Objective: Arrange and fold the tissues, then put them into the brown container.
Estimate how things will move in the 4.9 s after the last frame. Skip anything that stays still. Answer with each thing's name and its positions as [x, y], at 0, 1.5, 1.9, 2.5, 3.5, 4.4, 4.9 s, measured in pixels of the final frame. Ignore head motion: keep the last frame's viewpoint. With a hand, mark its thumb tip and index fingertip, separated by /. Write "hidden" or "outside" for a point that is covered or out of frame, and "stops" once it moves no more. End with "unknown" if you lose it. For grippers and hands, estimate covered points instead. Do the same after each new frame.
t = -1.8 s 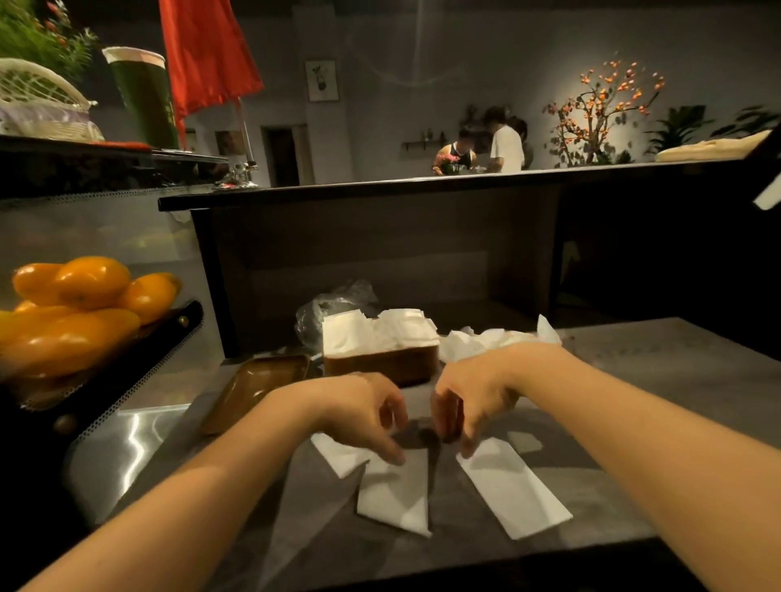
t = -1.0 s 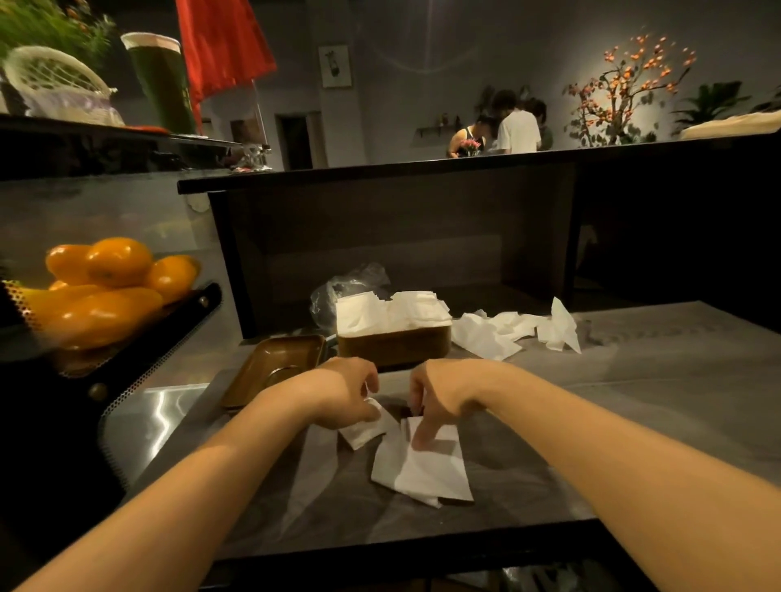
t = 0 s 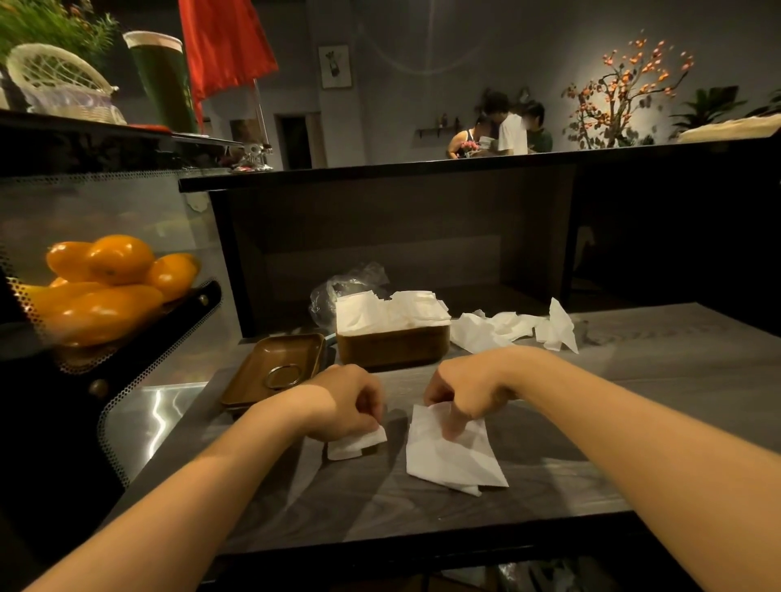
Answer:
white folded tissue: [454, 449] [442, 376] [443, 375] [484, 381] [515, 339] [441, 400] [419, 355]
crumpled white tissue: [487, 331] [487, 331] [487, 331] [487, 331] [488, 324] [459, 363] [436, 394]
left hand: [377, 418]/[383, 417] [421, 375]/[439, 342] [438, 390]/[440, 344] [494, 364]/[483, 385] [513, 334]/[501, 335] [439, 382]/[432, 377] [420, 333]/[436, 343]
right hand: [444, 429]/[424, 412] [448, 388]/[450, 376] [449, 398]/[444, 371] [502, 374]/[503, 369] [516, 362]/[515, 322] [451, 431]/[442, 387] [414, 319]/[413, 308]

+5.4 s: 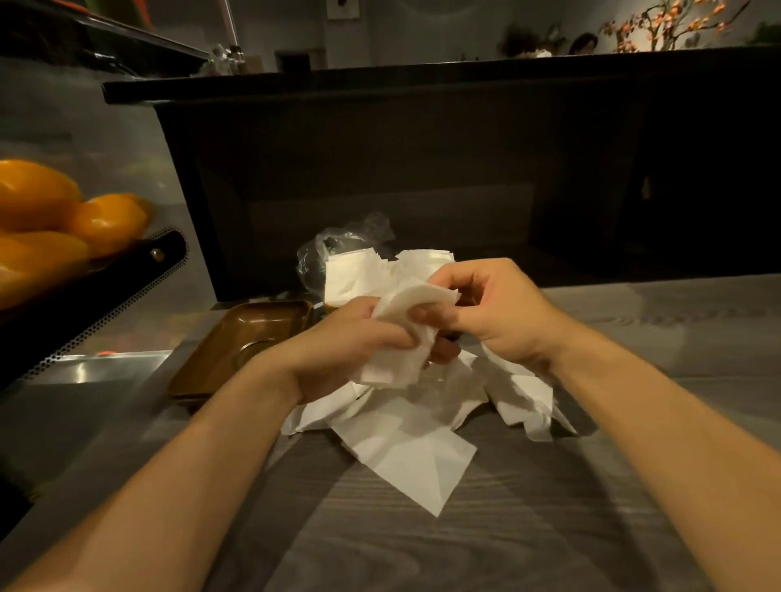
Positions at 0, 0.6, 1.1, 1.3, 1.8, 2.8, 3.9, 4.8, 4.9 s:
white folded tissue: [403, 332] [357, 297] [365, 304] [369, 308] [371, 317] [364, 341] [392, 338] [405, 321] [406, 321]
left hand: [421, 343]/[431, 322] [359, 302]/[387, 290] [364, 313]/[393, 295] [368, 323]/[396, 302] [373, 322]/[400, 307] [376, 297]/[405, 315] [394, 293]/[423, 307] [393, 325]/[395, 313] [393, 328]/[395, 310]
right hand: [414, 311]/[416, 307] [373, 402]/[377, 396] [371, 417]/[345, 405] [371, 436]/[362, 424] [396, 402]/[385, 405] [390, 372]/[379, 373] [405, 320]/[414, 311] [428, 331]/[424, 315] [431, 330]/[426, 316]

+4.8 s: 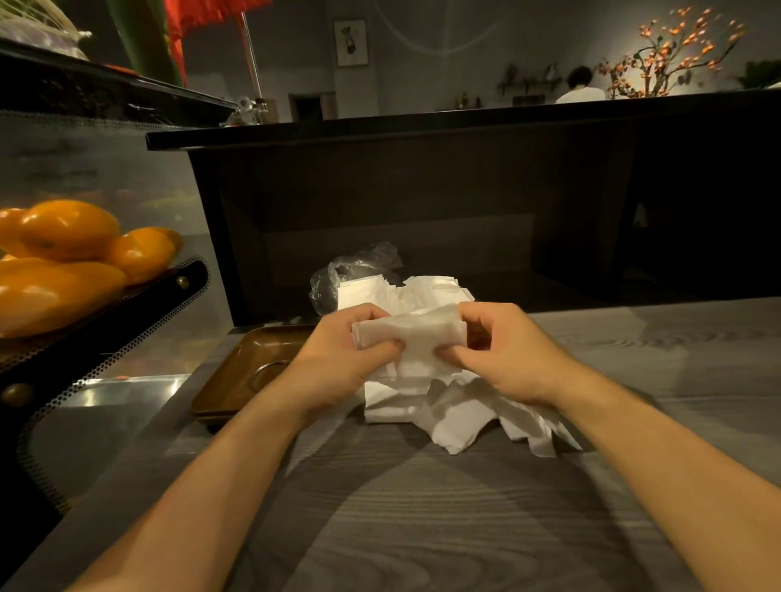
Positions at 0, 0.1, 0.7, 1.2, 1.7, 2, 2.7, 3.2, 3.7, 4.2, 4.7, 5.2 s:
white folded tissue: [412, 342] [414, 342] [422, 336] [418, 262] [396, 289] [399, 289] [405, 292] [407, 286] stops
narrow white folded tissue: hidden hidden hidden [526, 405] [526, 405] [526, 405] [526, 405] [526, 405] [527, 400] [525, 333] [431, 332] [388, 322]
left hand: [401, 346]/[403, 334] [401, 348]/[403, 332] [431, 345]/[433, 340] [395, 258]/[397, 260] [375, 299]/[377, 286] [376, 269]/[384, 256] [377, 264]/[389, 259] [469, 361]/[476, 356] [515, 336]/[512, 369] [502, 393]/[508, 382] [439, 340]/[465, 316] [390, 342]/[420, 319]
right hand: [434, 352]/[431, 337] [437, 351]/[432, 338] [432, 344]/[430, 346] [427, 261]/[427, 258] [405, 286]/[414, 286] [402, 286]/[415, 255] [427, 269]/[417, 270] [523, 367]/[493, 352] [536, 358]/[533, 356] [523, 294]/[519, 299] [457, 282]/[454, 291] [401, 416]/[397, 387]

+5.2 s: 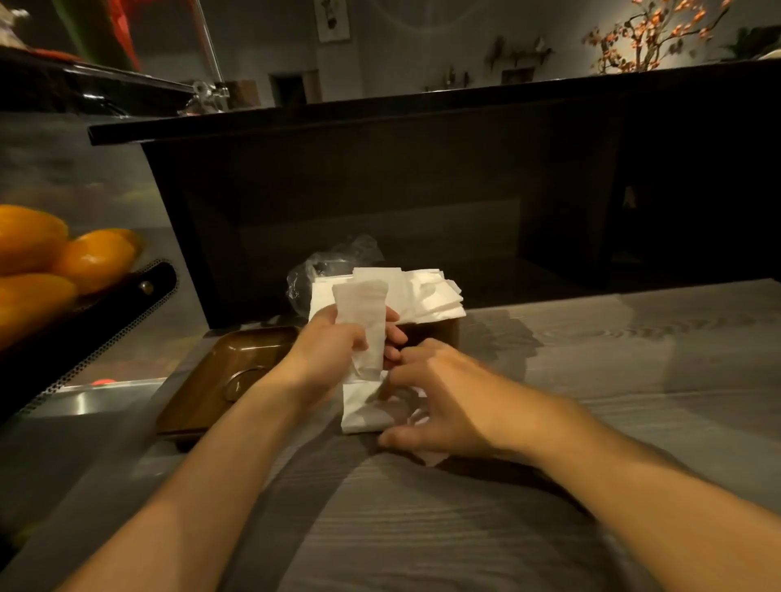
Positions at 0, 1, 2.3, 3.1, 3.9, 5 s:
narrow white folded tissue: [362, 327] [399, 416] [392, 386] [407, 391] hidden hidden
creased white tissue: [370, 408] [436, 371] [410, 360] [436, 346] [436, 358] [379, 328]
left hand: [365, 348]/[397, 322] [420, 373]/[442, 353] [384, 330]/[410, 319] [409, 344]/[428, 334] [421, 317]/[450, 320] [373, 336]/[390, 310]
right hand: [378, 428]/[374, 395] [419, 328]/[412, 326] [422, 341]/[429, 349] [444, 296]/[434, 296] [435, 301]/[442, 302] [440, 392]/[433, 375]

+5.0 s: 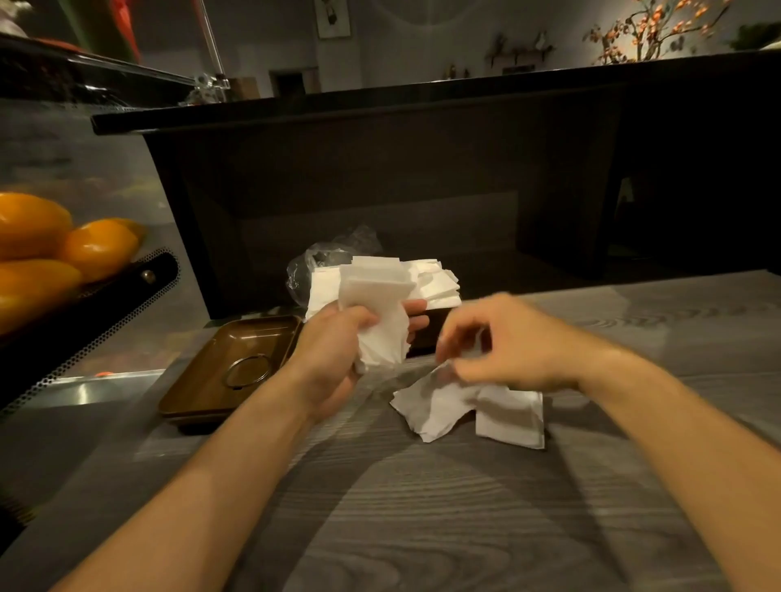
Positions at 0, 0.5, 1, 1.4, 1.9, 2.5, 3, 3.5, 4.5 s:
creased white tissue: [378, 315] [380, 323] [408, 351] [413, 358] [418, 347] [414, 353] [410, 346] [440, 374] [428, 369]
crumpled white tissue: [436, 400] [427, 364] [422, 340] [423, 354] [422, 344] [420, 351] [415, 343] hidden hidden
square white folded tissue: [510, 417] [510, 417] [510, 417] [510, 417] [510, 417] [504, 410] [462, 383] [440, 386] hidden
left hand: [372, 321]/[389, 296] [378, 320]/[400, 311] [405, 313]/[427, 313] [421, 326]/[432, 320] [421, 347]/[431, 329] [411, 355]/[425, 332] [409, 347]/[423, 328] [460, 347]/[467, 339] [441, 391]/[435, 321]
right hand: [437, 374]/[431, 357] [428, 362]/[419, 362] [428, 334]/[422, 322] [431, 326]/[420, 324] [433, 314]/[445, 307] [477, 385]/[490, 381] [467, 385]/[457, 351] [431, 341]/[433, 309] [437, 393]/[427, 349]

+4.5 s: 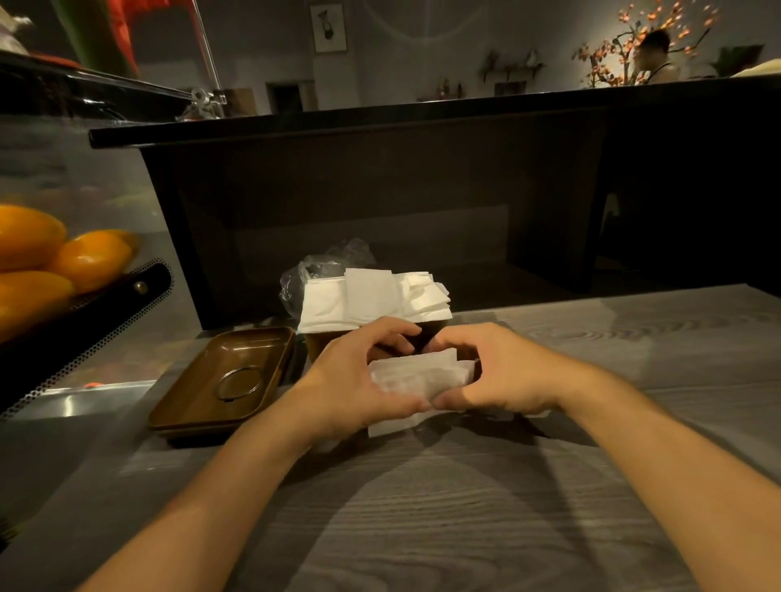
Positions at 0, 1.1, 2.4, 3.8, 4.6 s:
creased white tissue: [419, 381] [447, 273] [384, 292] [380, 306] [376, 296]
brown container lid: [225, 380] [225, 380] [225, 380] [225, 380] [203, 381]
left hand: [430, 402]/[426, 333] [378, 277]/[380, 295] [373, 296]/[374, 281] [378, 317]/[373, 295] [229, 349]/[217, 357]
right hand: [427, 404]/[417, 361] [454, 271]/[456, 265] [379, 290]/[372, 268] [384, 319]/[380, 294] [300, 382]/[303, 382]

